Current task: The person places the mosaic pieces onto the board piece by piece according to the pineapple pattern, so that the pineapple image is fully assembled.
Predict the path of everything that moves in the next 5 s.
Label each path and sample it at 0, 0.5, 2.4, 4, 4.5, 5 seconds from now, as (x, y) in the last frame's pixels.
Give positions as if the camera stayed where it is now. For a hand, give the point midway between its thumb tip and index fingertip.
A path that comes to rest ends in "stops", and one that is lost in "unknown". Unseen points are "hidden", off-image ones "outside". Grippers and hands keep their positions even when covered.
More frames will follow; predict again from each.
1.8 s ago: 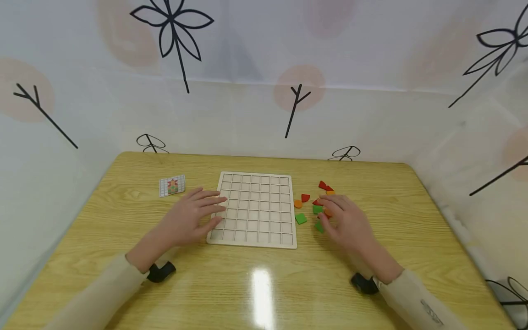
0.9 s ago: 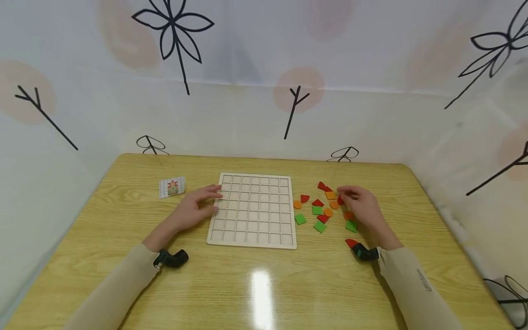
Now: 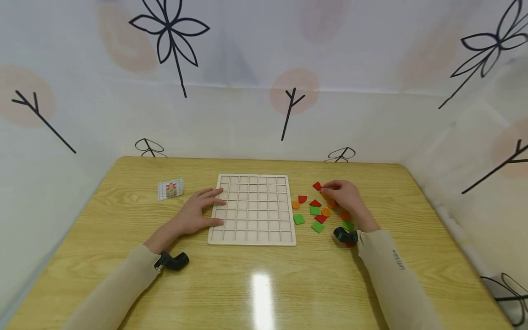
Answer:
red triangle mosaic piece: (323, 191) hidden (254, 187) stops

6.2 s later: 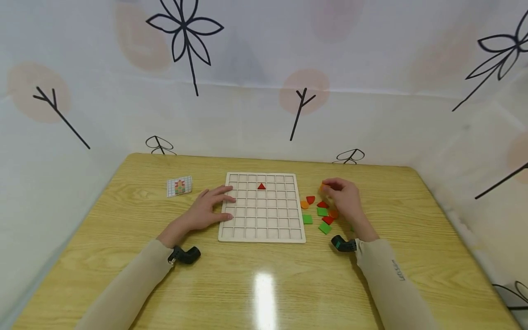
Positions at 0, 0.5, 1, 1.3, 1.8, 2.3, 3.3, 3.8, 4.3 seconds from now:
orange square mosaic piece: (324, 190) (279, 187) (262, 194) stops
right hand: (334, 185) (292, 185) (274, 191) (273, 192) (273, 192) (289, 188) unknown

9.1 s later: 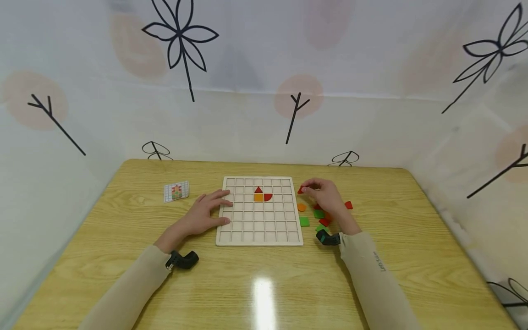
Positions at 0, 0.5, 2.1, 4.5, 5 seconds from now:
red quarter-circle mosaic piece: (301, 191) (281, 189) (250, 195) stops
right hand: (313, 188) (292, 187) (259, 193) unknown

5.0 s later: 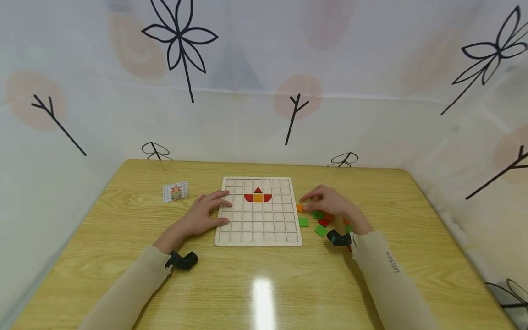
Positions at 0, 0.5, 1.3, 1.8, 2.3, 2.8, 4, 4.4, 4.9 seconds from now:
orange circle mosaic piece: (300, 208) (303, 202) (307, 193) (281, 194) (262, 200) (260, 205) stops

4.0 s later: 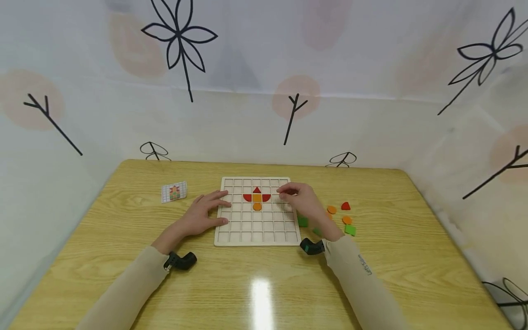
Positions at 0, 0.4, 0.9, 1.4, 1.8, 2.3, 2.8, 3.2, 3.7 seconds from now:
red quarter-circle mosaic piece: (317, 207) (317, 207) (316, 207) (316, 204) (317, 201) (304, 198) (285, 199) (275, 200) (268, 205)
right hand: (290, 195) (323, 197) (330, 204) (329, 205) (330, 202) (317, 199) (296, 201) (287, 202) (279, 203)

